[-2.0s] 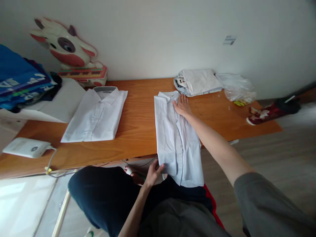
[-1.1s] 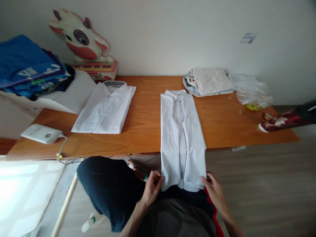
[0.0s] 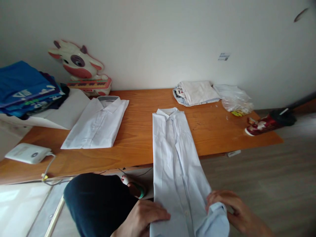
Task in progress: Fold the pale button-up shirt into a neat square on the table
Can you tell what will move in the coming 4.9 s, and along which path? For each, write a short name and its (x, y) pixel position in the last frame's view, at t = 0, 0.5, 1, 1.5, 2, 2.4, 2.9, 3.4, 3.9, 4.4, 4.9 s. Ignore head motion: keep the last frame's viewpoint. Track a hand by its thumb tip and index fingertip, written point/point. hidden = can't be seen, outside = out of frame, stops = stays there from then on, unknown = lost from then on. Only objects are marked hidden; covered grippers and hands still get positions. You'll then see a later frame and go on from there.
pale button-up shirt: (180, 172) (173, 135) (173, 133) (172, 134) (173, 140) (176, 146) (165, 137) (159, 130) (159, 131) (159, 131) (158, 133)
left hand: (162, 233)/(170, 218) (159, 121)/(158, 118) (159, 117)/(161, 115) (146, 138)/(147, 133) (158, 161)/(154, 151) (161, 173)/(154, 162) (154, 159)/(140, 145) (147, 154)/(145, 145) (145, 154)/(146, 146) (146, 159)/(147, 146) (148, 155)/(146, 157)
right hand: (218, 213)/(209, 209) (184, 120)/(184, 115) (183, 120)/(183, 116) (194, 129)/(197, 121) (195, 155)/(196, 156) (200, 164)/(200, 163) (187, 148)/(187, 146) (180, 143)/(183, 143) stops

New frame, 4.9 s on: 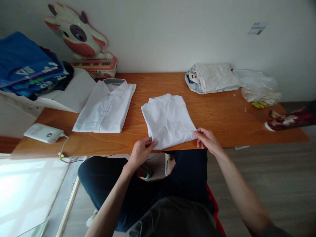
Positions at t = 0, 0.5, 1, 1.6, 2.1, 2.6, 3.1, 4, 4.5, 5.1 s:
left hand: (157, 144)/(155, 145) (157, 128)/(155, 126) (158, 109)/(158, 105) (156, 105)/(153, 102) (149, 108)/(147, 103) unknown
right hand: (193, 132)/(195, 136) (190, 127)/(192, 131) (188, 116)/(186, 101) (189, 116)/(184, 102) (188, 109)/(186, 101) (184, 109)/(183, 99) (188, 110)/(186, 100) (178, 112)/(180, 103) (178, 113)/(180, 103) (182, 110)/(182, 103)

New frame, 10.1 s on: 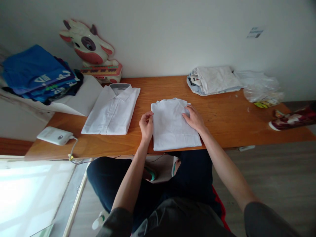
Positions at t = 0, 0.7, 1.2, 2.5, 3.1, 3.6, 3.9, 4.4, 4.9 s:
left hand: (152, 116)/(153, 115) (145, 113)/(149, 120) (140, 115)/(150, 127) (149, 119)/(155, 128) (149, 117)/(155, 127) stops

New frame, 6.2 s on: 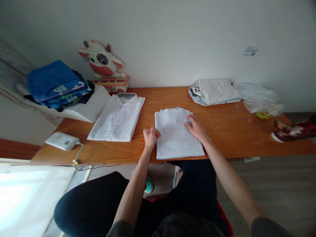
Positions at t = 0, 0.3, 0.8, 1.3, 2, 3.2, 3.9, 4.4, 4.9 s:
left hand: (155, 128)/(159, 137) (155, 128)/(158, 137) (152, 127)/(158, 135) (156, 124)/(156, 121) (158, 115)/(156, 115) (157, 115)/(154, 109) (171, 123)/(167, 114) (163, 120)/(162, 112) (170, 122)/(167, 112)
right hand: (187, 123)/(186, 117) (187, 123)/(186, 117) (187, 123)/(186, 117) (187, 123)/(186, 116) (190, 118)/(190, 117) (189, 115)/(191, 103) (173, 123)/(174, 112) (168, 122)/(166, 111) (159, 122)/(155, 114)

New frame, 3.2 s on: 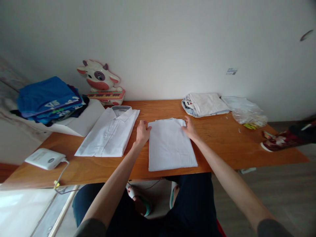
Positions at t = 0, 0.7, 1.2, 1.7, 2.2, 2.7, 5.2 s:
pale button-up shirt: (170, 144) (171, 143) (171, 143) (171, 143) (171, 143) (171, 143) (206, 144)
left hand: (150, 127)/(148, 122) (165, 136)/(161, 126) (156, 133)/(156, 125) (163, 135)/(161, 125) (163, 165)/(165, 151) (189, 173)/(190, 159) (189, 144)/(188, 134)
right hand: (183, 127)/(184, 116) (167, 135)/(167, 124) (162, 134)/(160, 123) (153, 135)/(149, 127) (151, 132)/(150, 125) (153, 132)/(152, 124) (236, 153)/(234, 134)

